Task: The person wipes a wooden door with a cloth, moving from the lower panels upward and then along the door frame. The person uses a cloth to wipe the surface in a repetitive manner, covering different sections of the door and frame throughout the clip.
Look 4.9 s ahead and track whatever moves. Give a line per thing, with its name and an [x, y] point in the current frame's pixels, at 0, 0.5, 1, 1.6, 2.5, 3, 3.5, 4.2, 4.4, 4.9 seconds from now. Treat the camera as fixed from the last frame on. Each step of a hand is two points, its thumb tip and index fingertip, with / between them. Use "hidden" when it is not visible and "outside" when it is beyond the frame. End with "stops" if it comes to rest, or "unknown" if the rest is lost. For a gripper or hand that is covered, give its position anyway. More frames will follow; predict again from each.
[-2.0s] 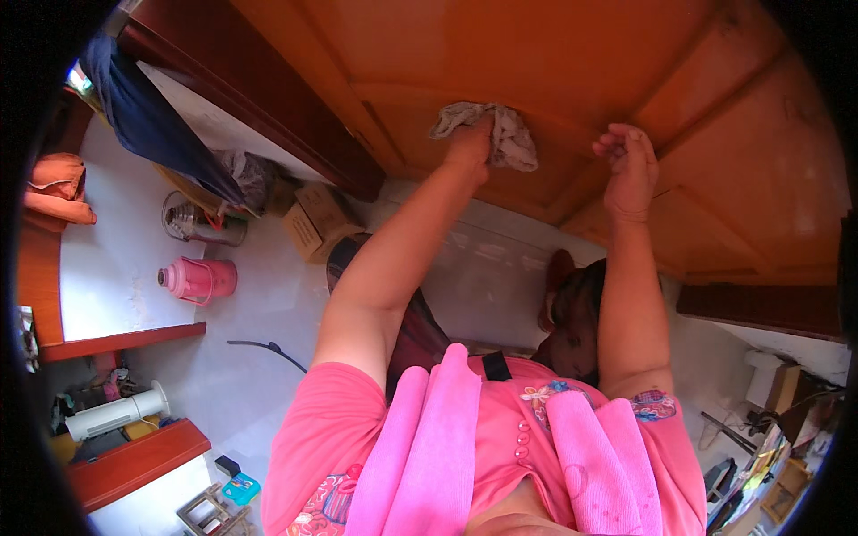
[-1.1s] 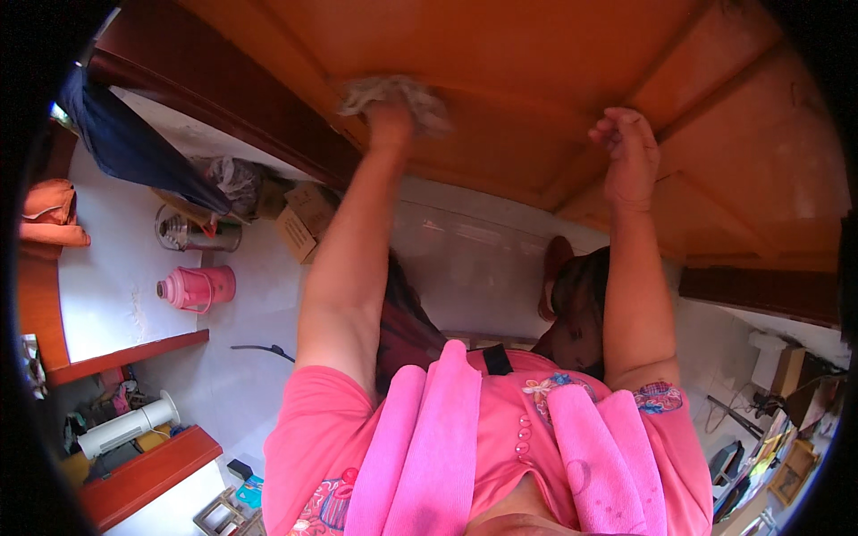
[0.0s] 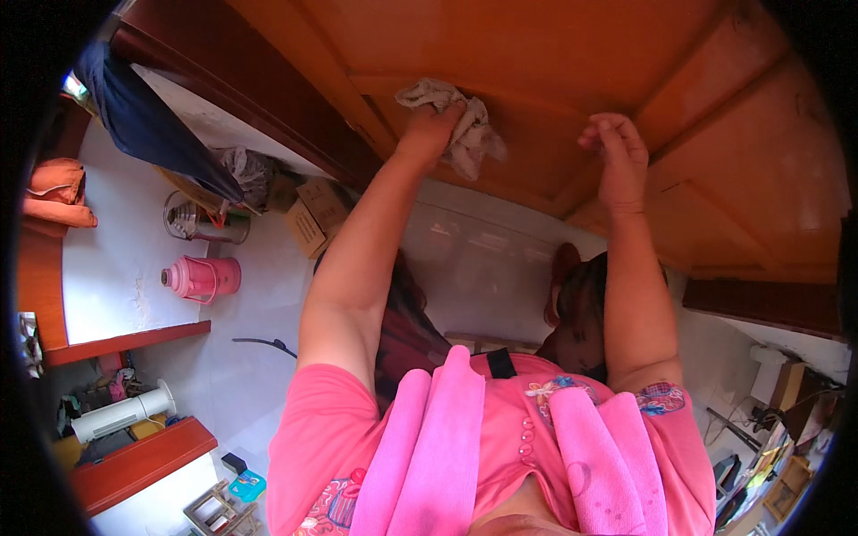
off-white cleaning cloth: [461, 121] [370, 83] [371, 83] [415, 92] [426, 114] [359, 87] [372, 81] [394, 97] [404, 97] [386, 96]
left hand: [455, 99]/[445, 108] [384, 100]/[351, 91] [379, 100]/[347, 94] [402, 106]/[381, 74] [403, 103]/[380, 77] [345, 77]/[313, 74] [378, 102]/[354, 73] [384, 89]/[366, 71] [388, 97]/[367, 70] [380, 97]/[357, 74]
right hand: [605, 121]/[595, 121] [598, 122]/[589, 122] [594, 124]/[586, 124] [578, 125]/[572, 127] [555, 134]/[551, 132] [519, 146]/[518, 144] [518, 147]/[518, 144] [506, 163]/[506, 156] [496, 165]/[496, 158] [496, 169]/[497, 163]

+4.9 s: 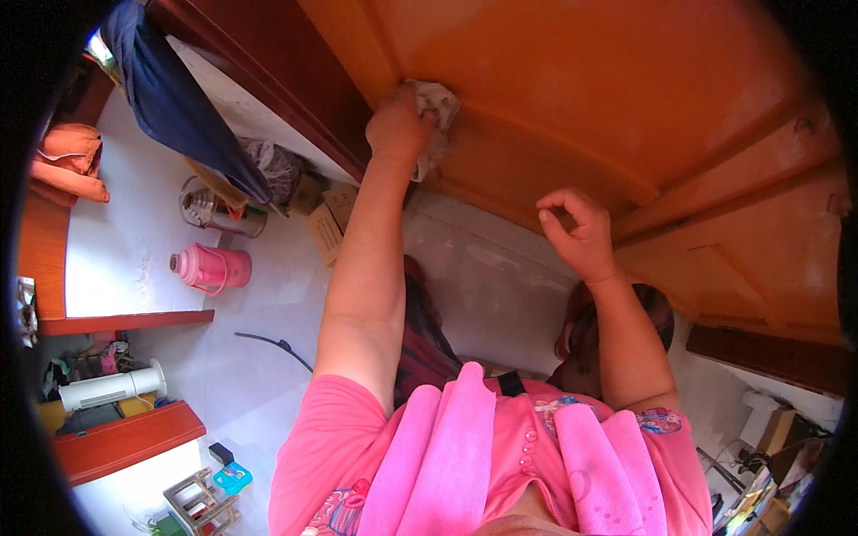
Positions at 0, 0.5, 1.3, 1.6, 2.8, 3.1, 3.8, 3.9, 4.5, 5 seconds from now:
off-white cleaning cloth: [436, 115] [434, 118] [502, 128] [466, 134] [644, 208] [632, 199] [630, 207] [626, 190] [634, 195] [597, 169]
left hand: [430, 115]/[408, 87] [428, 116]/[407, 86] [487, 140]/[470, 106] [458, 126]/[440, 98] [619, 212]/[627, 178] [615, 202]/[627, 169] [610, 207]/[630, 176] [610, 201]/[630, 169] [615, 200]/[628, 178] [580, 179]/[603, 154]
right hand: [545, 212]/[546, 207] [542, 216]/[544, 210] [529, 220]/[531, 215] [533, 223]/[533, 217] [622, 233]/[622, 232] [618, 221]/[621, 223] [601, 233]/[605, 230] [603, 233]/[607, 231] [623, 220]/[624, 215] [607, 222]/[609, 219]

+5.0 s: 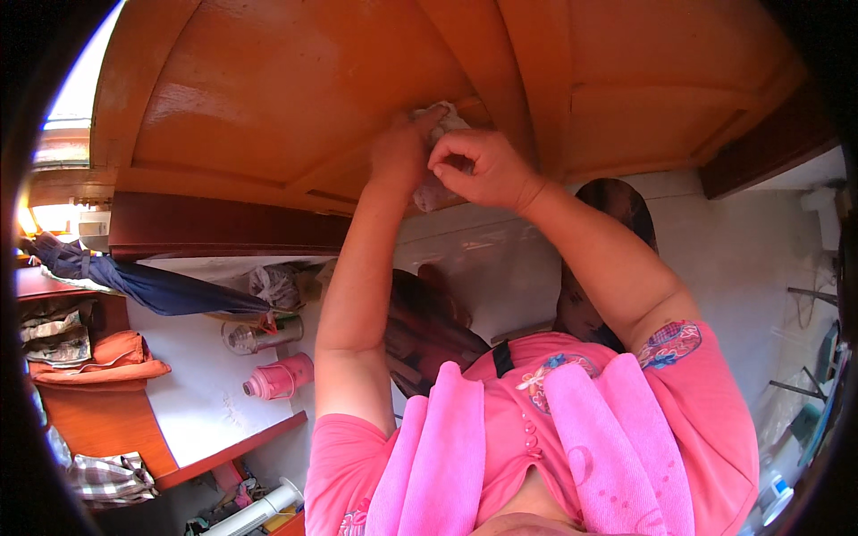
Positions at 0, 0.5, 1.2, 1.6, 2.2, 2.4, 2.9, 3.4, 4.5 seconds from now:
off-white cleaning cloth: [444, 125] [471, 109] [468, 109] [474, 119] [420, 162] [382, 172] [428, 143] [351, 185] [407, 212]
left hand: [436, 145]/[440, 109] [461, 138]/[467, 101] [465, 142]/[470, 103] [462, 141]/[469, 104] [403, 168]/[393, 128] [374, 177]/[359, 142] [422, 161]/[410, 121] [343, 191]/[325, 163] [379, 231]/[366, 165]
right hand: [439, 169]/[439, 165] [446, 150]/[446, 151] [445, 148]/[443, 151] [441, 167]/[438, 168] [451, 147]/[447, 150] [453, 146]/[448, 149] [439, 162]/[435, 162] [434, 169]/[432, 170] [426, 197]/[413, 181]

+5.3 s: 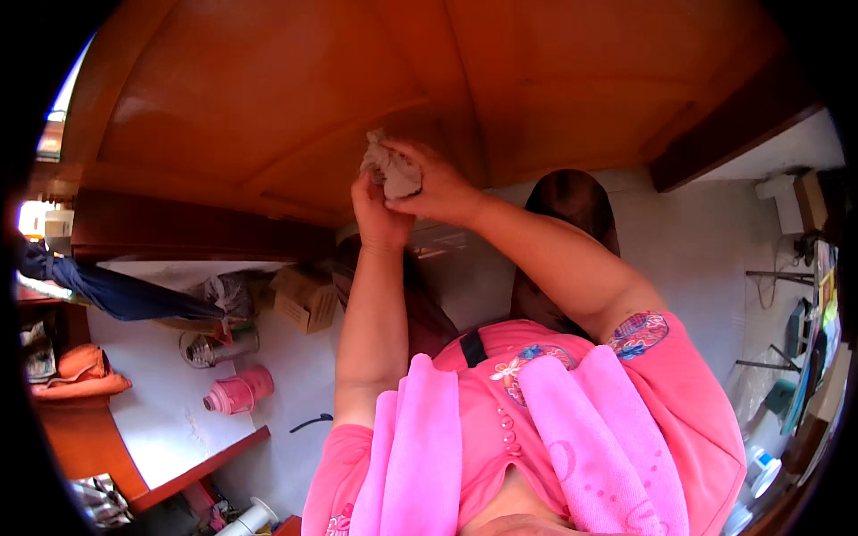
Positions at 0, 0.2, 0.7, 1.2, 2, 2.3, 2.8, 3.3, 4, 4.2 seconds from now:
off-white cleaning cloth: [393, 167] [420, 142] [613, 67] [522, 96] [518, 98] [554, 92] [550, 88] [568, 84] [693, 86] [693, 84]
left hand: [364, 171]/[379, 145] [371, 158]/[392, 131] [364, 136]/[350, 124] [372, 128]/[352, 121] [372, 142]/[358, 120] [368, 147]/[358, 121] [377, 146]/[360, 119] [386, 150]/[354, 120] [382, 157]/[352, 124] [383, 158]/[352, 124]
right hand: [398, 192]/[386, 142] [424, 158]/[417, 128] [593, 70]/[609, 59] [525, 106]/[530, 80] [537, 108]/[528, 83] [570, 103]/[564, 78] [566, 97]/[559, 76] [583, 95]/[577, 72] [696, 95]/[699, 76] [700, 90]/[702, 71]

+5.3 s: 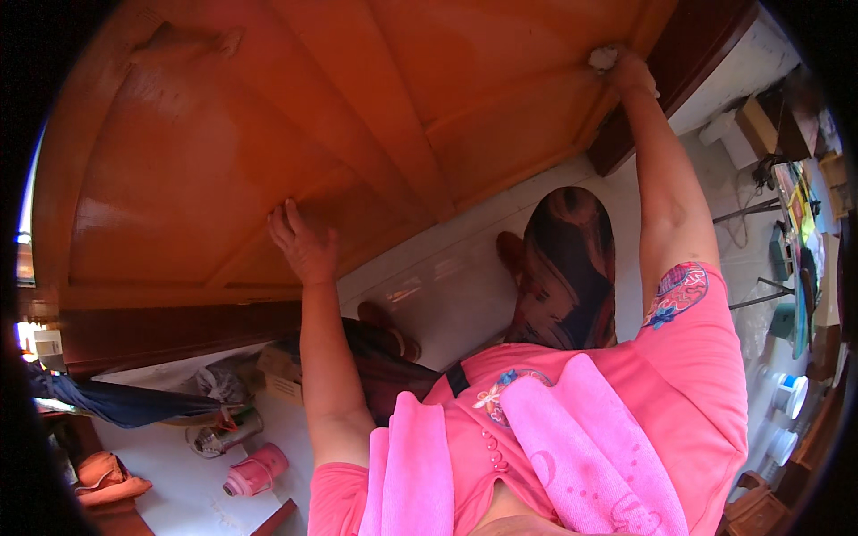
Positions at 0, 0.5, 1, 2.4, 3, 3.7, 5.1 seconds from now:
off-white cleaning cloth: [605, 59] [517, 83] [522, 46] [479, 2] [429, 112] [443, 121] [500, 101]
right hand: [602, 69]/[610, 49] [528, 93]/[530, 72] [526, 58]/[532, 32] outside [448, 112]/[439, 89] [461, 121]/[447, 102] [517, 106]/[494, 86]

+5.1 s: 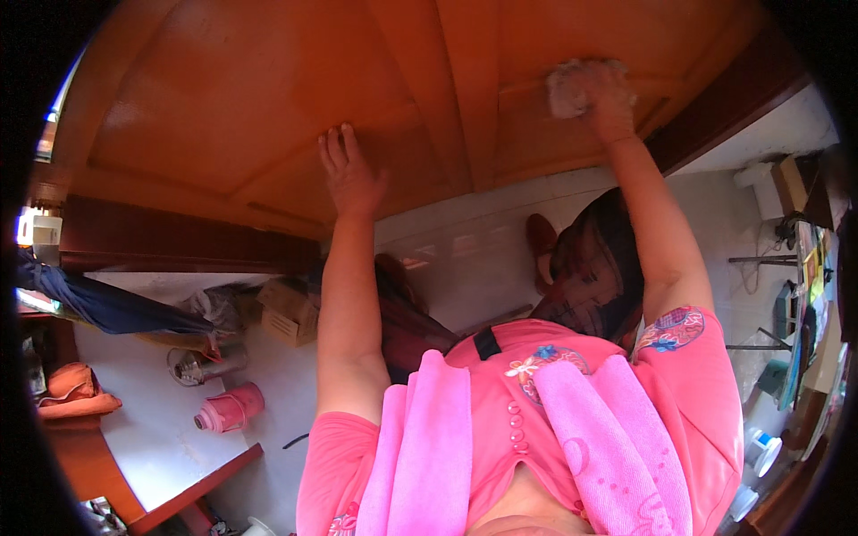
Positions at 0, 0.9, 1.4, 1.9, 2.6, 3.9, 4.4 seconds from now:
off-white cleaning cloth: [571, 88] [574, 89] [505, 98] [557, 87] [562, 87] [567, 90] [518, 98]
right hand: [585, 97]/[570, 73] [586, 98]/[579, 73] [526, 105]/[512, 86] [572, 95]/[563, 75] [578, 97]/[570, 72] [575, 99]/[570, 74] [540, 109]/[528, 79]

